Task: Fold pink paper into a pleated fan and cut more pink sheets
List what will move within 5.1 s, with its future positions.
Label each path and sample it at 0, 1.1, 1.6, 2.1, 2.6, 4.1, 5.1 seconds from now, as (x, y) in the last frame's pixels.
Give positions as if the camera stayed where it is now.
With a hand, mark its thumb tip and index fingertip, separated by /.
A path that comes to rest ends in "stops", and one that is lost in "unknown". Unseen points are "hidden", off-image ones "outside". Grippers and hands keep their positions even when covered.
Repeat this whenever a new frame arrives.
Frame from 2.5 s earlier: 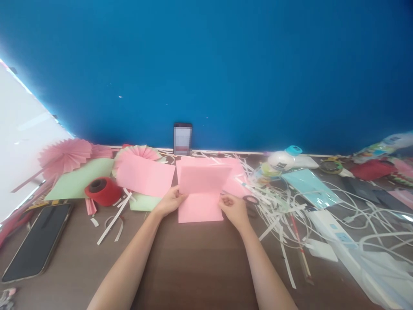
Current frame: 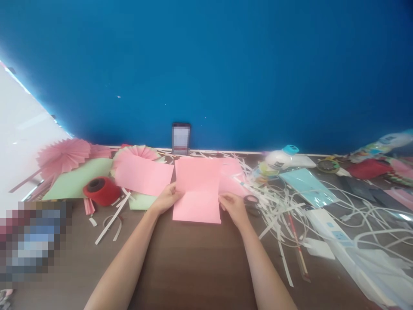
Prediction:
pink paper sheet with center crease: (197, 190) (182, 191) (181, 191) (183, 193) (183, 193) (184, 191) (172, 185)
dark-handled scissors: (248, 201) (242, 200) (232, 205) (249, 205) (249, 205) (249, 205) (240, 200)
left hand: (186, 192)/(189, 183) (169, 201)/(168, 192) (170, 201)/(169, 193) (171, 199)/(171, 189) (172, 199)/(172, 190) (171, 199)/(172, 190) (163, 196)/(164, 189)
right hand: (219, 197)/(218, 200) (256, 192)/(258, 186) (233, 194)/(229, 193) (214, 212)/(214, 218) (214, 213)/(213, 218) (214, 207)/(215, 214) (227, 203)/(226, 206)

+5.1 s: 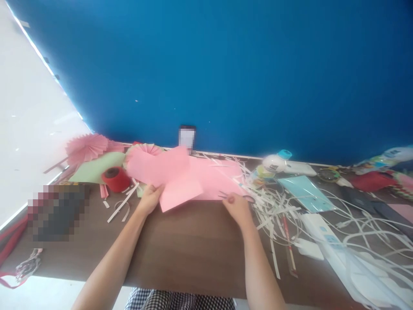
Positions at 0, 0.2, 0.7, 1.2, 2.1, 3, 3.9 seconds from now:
pink paper sheet with center crease: (176, 179) (184, 183) (188, 191) (187, 195) (188, 196) (199, 202) (197, 199)
dark-handled scissors: (237, 197) (235, 198) (241, 200) (247, 199) (243, 202) stops
curled pink paper sheet: (144, 167) (144, 167) (144, 167) (144, 167) (144, 167) (144, 167) (152, 172)
left hand: (169, 187)/(169, 182) (171, 190)/(170, 181) (177, 196)/(179, 188) (173, 191)/(171, 177) (179, 201)/(182, 192) (182, 204)/(187, 194) (168, 193)/(173, 187)
right hand: (225, 200)/(225, 203) (244, 192)/(241, 193) (254, 193)/(256, 188) (224, 193)/(220, 192) (234, 195)/(229, 187) (216, 199)/(208, 192) (213, 204)/(206, 195)

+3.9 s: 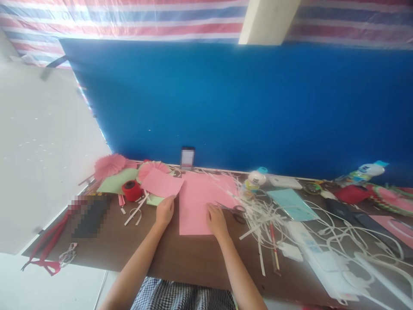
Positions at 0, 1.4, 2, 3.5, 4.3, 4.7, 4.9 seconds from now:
large light green paper sheet: (116, 181) hidden (199, 209) (197, 204) stops
right hand: (209, 211)/(204, 204) (209, 212)/(204, 206) (214, 219)/(204, 209) (207, 219)/(206, 221) (207, 216)/(210, 221) stops

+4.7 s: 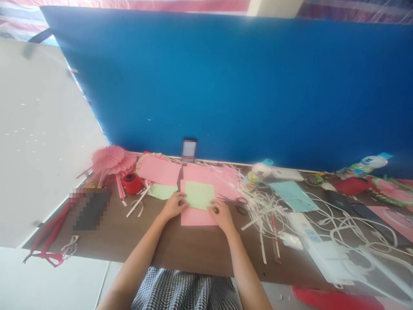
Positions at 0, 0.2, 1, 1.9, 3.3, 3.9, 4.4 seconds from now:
large light green paper sheet: (199, 195) (200, 196) (198, 206) (202, 195) stops
left hand: (187, 204)/(184, 206) (187, 206)/(184, 209) (183, 222)/(186, 225) (190, 208)/(192, 212) (190, 205)/(187, 207) (191, 204)/(187, 207) (188, 202)/(187, 205)
right hand: (209, 207)/(213, 212) (210, 207)/(213, 211) (214, 215)/(212, 211) (210, 209)/(209, 211) (210, 204)/(215, 208) (202, 212)/(197, 204) (198, 216)/(194, 206)

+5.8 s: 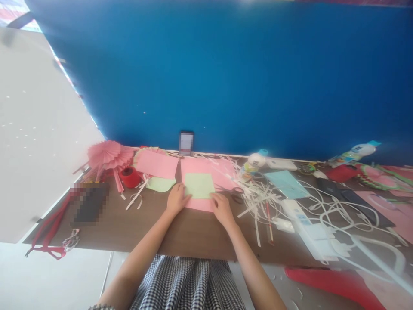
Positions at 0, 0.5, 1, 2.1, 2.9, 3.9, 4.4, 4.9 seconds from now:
left hand: (189, 194)/(187, 188) (189, 197)/(185, 197) (189, 199)/(185, 200) (188, 197)/(185, 201) (188, 197)/(185, 200) (180, 194)/(183, 191) (192, 207)/(195, 196) (190, 208)/(190, 195)
right hand: (211, 199)/(207, 195) (210, 198)/(212, 200) (211, 197)/(212, 200) (211, 197)/(212, 201) (192, 209)/(190, 198) (214, 208)/(211, 200) (214, 209)/(212, 199) (215, 198)/(216, 198)

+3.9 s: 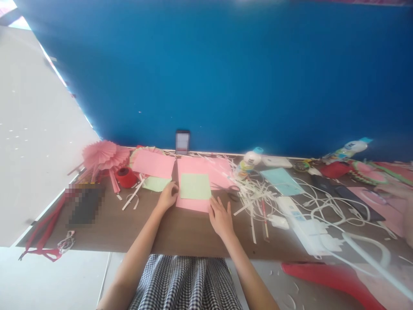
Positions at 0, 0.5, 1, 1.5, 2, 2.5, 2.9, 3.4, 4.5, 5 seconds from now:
large light green paper sheet: (195, 186) (196, 186) (196, 186) (194, 179) (196, 168) stops
left hand: (177, 193)/(180, 190) (189, 206)/(192, 195) (187, 207)/(187, 194) (183, 184)/(171, 172) (186, 180)/(179, 171) (182, 177)/(182, 175) (182, 177)/(182, 176) (183, 180)/(182, 176) (184, 182)/(182, 183) (184, 180)/(180, 179)
right hand: (211, 207)/(208, 198) (211, 207)/(209, 198) (212, 197)/(213, 196) (212, 183)/(213, 184) (210, 180)/(211, 180) (209, 180)/(211, 179) (205, 182)/(206, 181) (206, 183)/(205, 181) (205, 184)/(204, 183) (203, 183)/(204, 184)

